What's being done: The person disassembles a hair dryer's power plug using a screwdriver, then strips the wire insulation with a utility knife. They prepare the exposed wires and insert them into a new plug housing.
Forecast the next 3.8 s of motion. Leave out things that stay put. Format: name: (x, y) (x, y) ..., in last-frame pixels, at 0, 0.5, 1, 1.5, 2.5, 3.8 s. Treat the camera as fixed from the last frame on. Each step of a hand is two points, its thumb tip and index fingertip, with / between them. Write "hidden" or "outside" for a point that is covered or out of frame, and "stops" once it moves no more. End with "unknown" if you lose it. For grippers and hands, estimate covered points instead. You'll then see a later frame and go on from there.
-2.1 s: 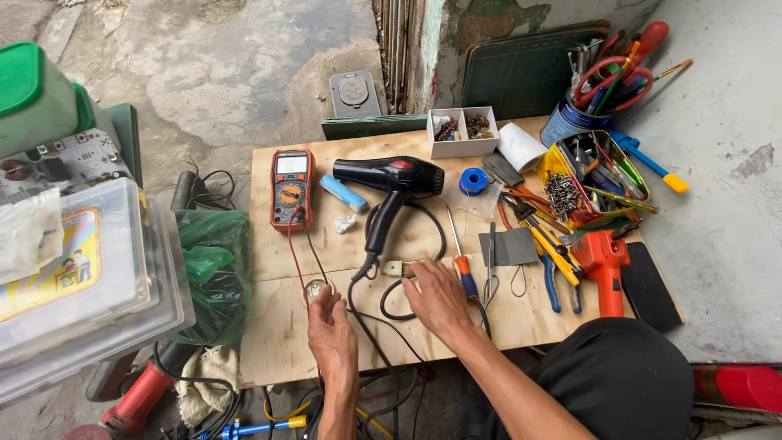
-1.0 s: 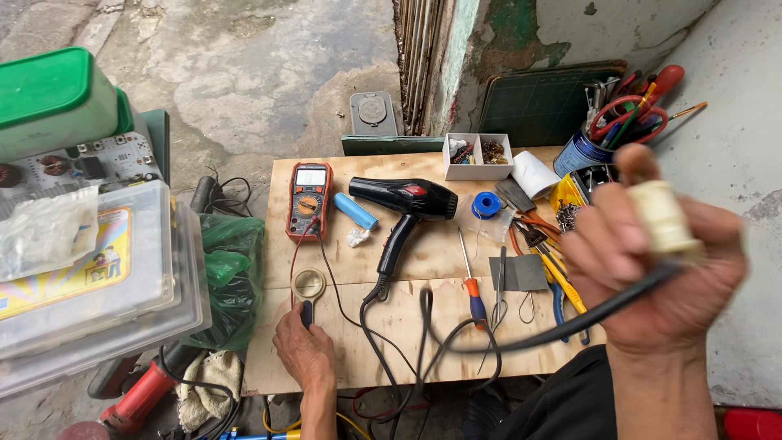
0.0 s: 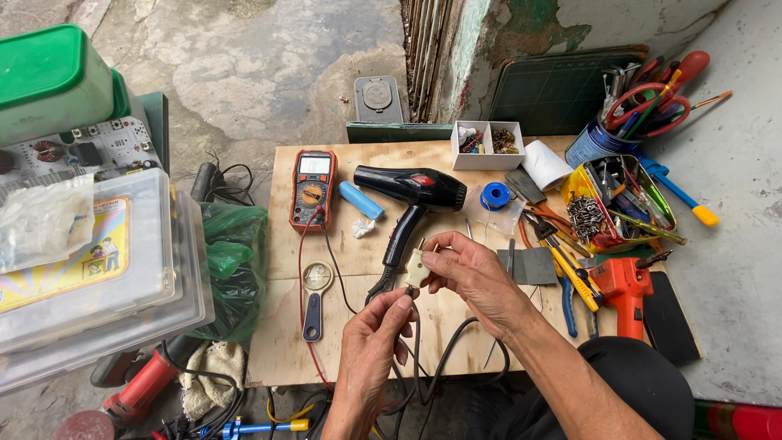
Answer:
cream plastic plug housing: (418, 269) (417, 271) (435, 273) (430, 275) stops
orange and blue screwdriver: (478, 279) (478, 279) (478, 279) (478, 279) (513, 235) (454, 264)
black hair dryer power cord: (442, 362) (445, 354) (452, 348) (455, 344) (448, 357) (447, 361)
left hand: (406, 300)/(413, 294) (411, 287)/(413, 277) (436, 281)/(431, 280) (430, 275)/(434, 281) (432, 282)/(432, 275) (433, 282)/(430, 277)
right hand: (424, 258)/(423, 255) (431, 262)/(424, 237) (589, 314)/(584, 301) (530, 329)/(531, 322) (522, 251)/(522, 231) (450, 256)/(475, 259)

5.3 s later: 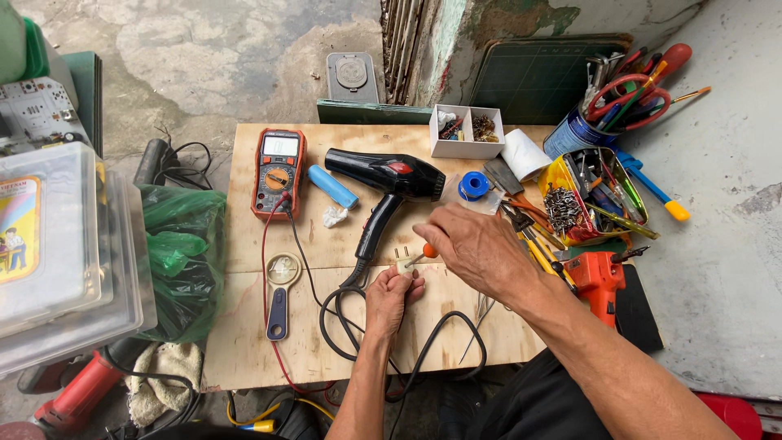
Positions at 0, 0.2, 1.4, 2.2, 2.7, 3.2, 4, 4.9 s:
orange and blue screwdriver: (430, 251) (431, 250) (450, 246) (458, 247) (461, 249) (457, 248) (481, 247) (470, 269)
left hand: (411, 275)/(407, 268) (410, 273)/(406, 266) (410, 275)/(405, 266) (411, 276)/(404, 266) (413, 276)/(407, 265) (413, 275)/(407, 263) (399, 278)/(391, 254) (383, 270)/(398, 274)
right hand: (425, 226)/(432, 238) (434, 250)/(427, 242) (437, 231)/(438, 237) (453, 247)/(439, 246) (461, 257)/(444, 240) (445, 237)/(442, 238) (467, 249)/(464, 246) (477, 282)/(470, 273)

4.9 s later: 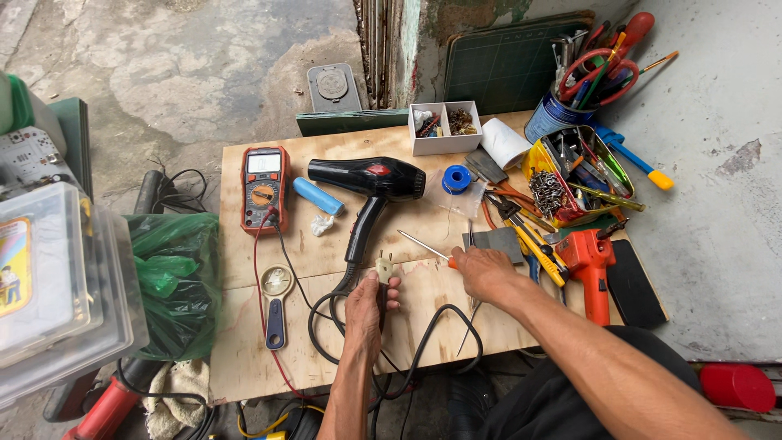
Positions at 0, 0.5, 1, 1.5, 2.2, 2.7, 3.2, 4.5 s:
cream plastic plug housing: (384, 269) (387, 270) (393, 273) (399, 275) (390, 275) (397, 269) (381, 271) (384, 267)
orange and blue screwdriver: (453, 262) (428, 283) (428, 283) (428, 283) (428, 283) (428, 283) (435, 290) (432, 306)
left hand: (374, 273)/(390, 275) (386, 276)/(390, 271) (393, 274)/(394, 271) (403, 281)/(400, 272) (402, 284)/(386, 268) (402, 281)/(392, 261) (396, 268)/(382, 274) (388, 273)/(386, 267)
right hand: (469, 274)/(462, 266) (385, 268)/(386, 261) (389, 270)/(390, 263) (405, 275)/(403, 273) (397, 267)/(393, 267) (400, 257)/(397, 261) (434, 298)/(443, 299) (442, 309)/(435, 293)

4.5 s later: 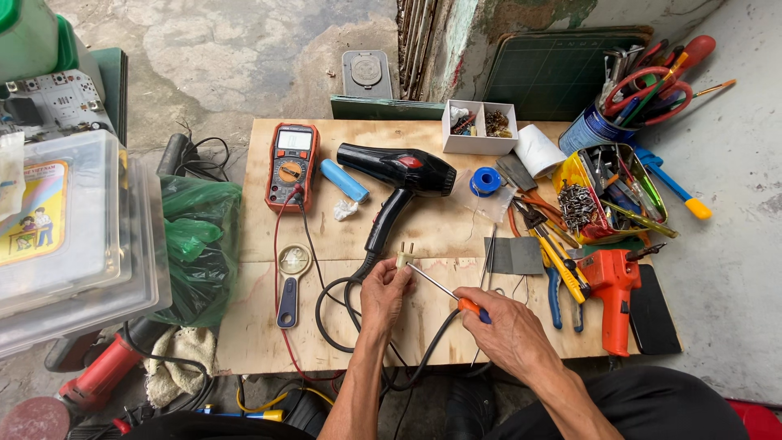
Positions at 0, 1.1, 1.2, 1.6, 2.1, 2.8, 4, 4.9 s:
orange and blue screwdriver: (466, 306) (494, 252) (493, 252) (494, 255) (498, 257) (500, 267) hidden (503, 296)
left hand: (408, 268)/(406, 261) (423, 273)/(418, 264) (423, 272)/(418, 263) (423, 273)/(417, 263) (424, 272)/(417, 263) (425, 273)/(418, 262) (420, 265)/(413, 251) (399, 256)/(409, 252)
right hand: (464, 310)/(457, 294) (454, 259)/(458, 258) (453, 260)/(457, 262) (441, 261)/(448, 259) (444, 262)/(447, 264) (436, 269)/(436, 265) (417, 259)/(420, 255) (429, 252)/(427, 245)

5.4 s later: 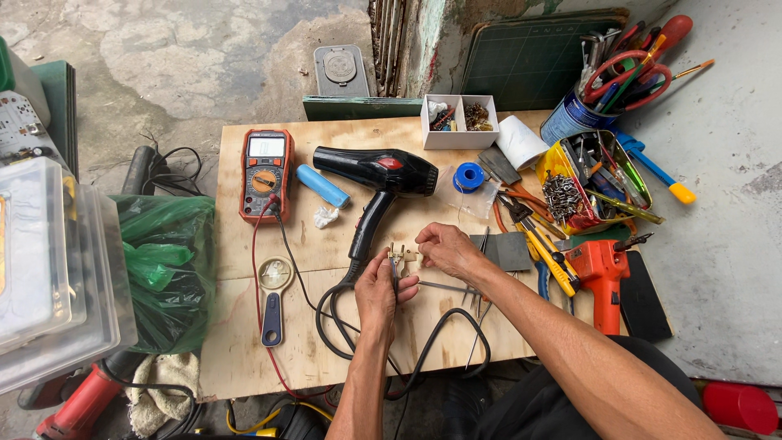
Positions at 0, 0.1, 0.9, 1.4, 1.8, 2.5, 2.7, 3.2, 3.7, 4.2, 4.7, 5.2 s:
orange and blue screwdriver: (486, 292) (486, 292) (486, 292) (486, 292) (486, 292) (486, 292) (486, 292) (486, 292) (486, 292) (486, 292) (489, 296) (451, 343)
left hand: (386, 263)/(387, 250) (387, 262)/(385, 247) (391, 260)/(385, 254) (398, 286)/(400, 270) (396, 287)/(394, 273) (395, 287)/(393, 274) (394, 288)/(393, 274) (394, 286)/(399, 278) (398, 283)/(399, 276) (375, 271)/(389, 279) (365, 276)/(374, 274) (374, 277)/(379, 278)
right hand: (421, 249)/(416, 243) (426, 246)/(419, 241) (400, 252)/(395, 242) (416, 241)/(418, 221) (415, 248)/(415, 231) (417, 249)/(414, 235) (419, 249)/(413, 234) (414, 257)/(407, 239) (411, 263)/(405, 244) (423, 252)/(415, 238) (497, 296)/(491, 296) (445, 346)/(432, 337)

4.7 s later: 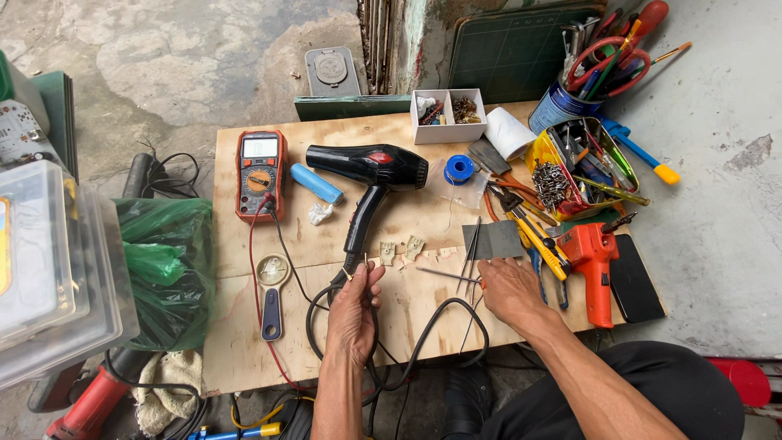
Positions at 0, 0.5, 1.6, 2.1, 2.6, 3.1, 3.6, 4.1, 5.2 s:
orange and blue screwdriver: (485, 284) (446, 326) (460, 326) (485, 317) (497, 334) (502, 339) (480, 334) (472, 345) (466, 336)
left hand: (362, 267)/(371, 265) (371, 268)/(375, 269) (376, 268)/(379, 270) (392, 274)/(395, 280) (413, 278)/(414, 282) (416, 278)/(416, 284) (407, 262)/(404, 260) (384, 271)/(407, 268) (392, 272)/(402, 275)
right hand: (493, 283)/(487, 283) (440, 329)/(427, 322) (452, 323)/(438, 315) (468, 315)/(468, 312) (450, 311)/(462, 312) (438, 303)/(453, 306) (438, 298)/(442, 306) (437, 299)/(439, 308) (428, 305)/(442, 325)

